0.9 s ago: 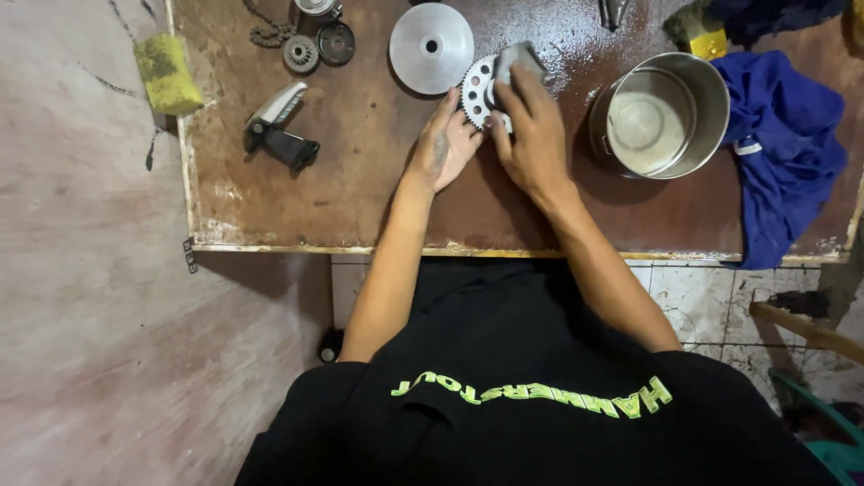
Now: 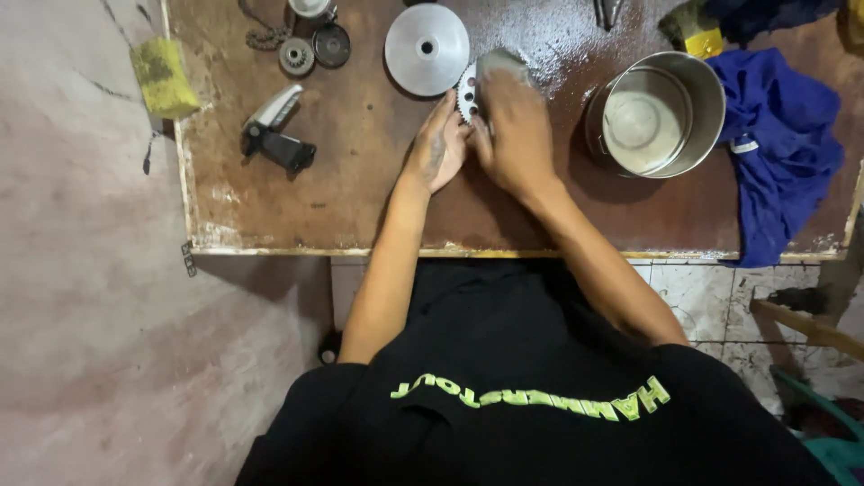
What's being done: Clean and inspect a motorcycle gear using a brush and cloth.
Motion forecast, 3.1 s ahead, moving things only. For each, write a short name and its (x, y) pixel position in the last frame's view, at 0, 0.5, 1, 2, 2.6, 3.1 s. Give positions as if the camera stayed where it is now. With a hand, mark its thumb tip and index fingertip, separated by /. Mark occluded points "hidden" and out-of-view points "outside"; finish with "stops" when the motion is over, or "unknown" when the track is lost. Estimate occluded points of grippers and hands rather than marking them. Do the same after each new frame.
small gray cleaning cloth: (501, 66) (505, 60) (497, 66) (503, 55) (529, 88) (492, 124)
left hand: (447, 95)/(472, 83) (441, 94)/(471, 83) (441, 95)/(476, 82) (463, 131)/(463, 86) (469, 120)/(469, 82) (447, 96)/(477, 84)
right hand: (472, 128)/(481, 86) (475, 103)/(487, 74) (477, 115)/(484, 79) (464, 111)/(477, 68) (489, 141)/(522, 93) (473, 171)/(478, 131)

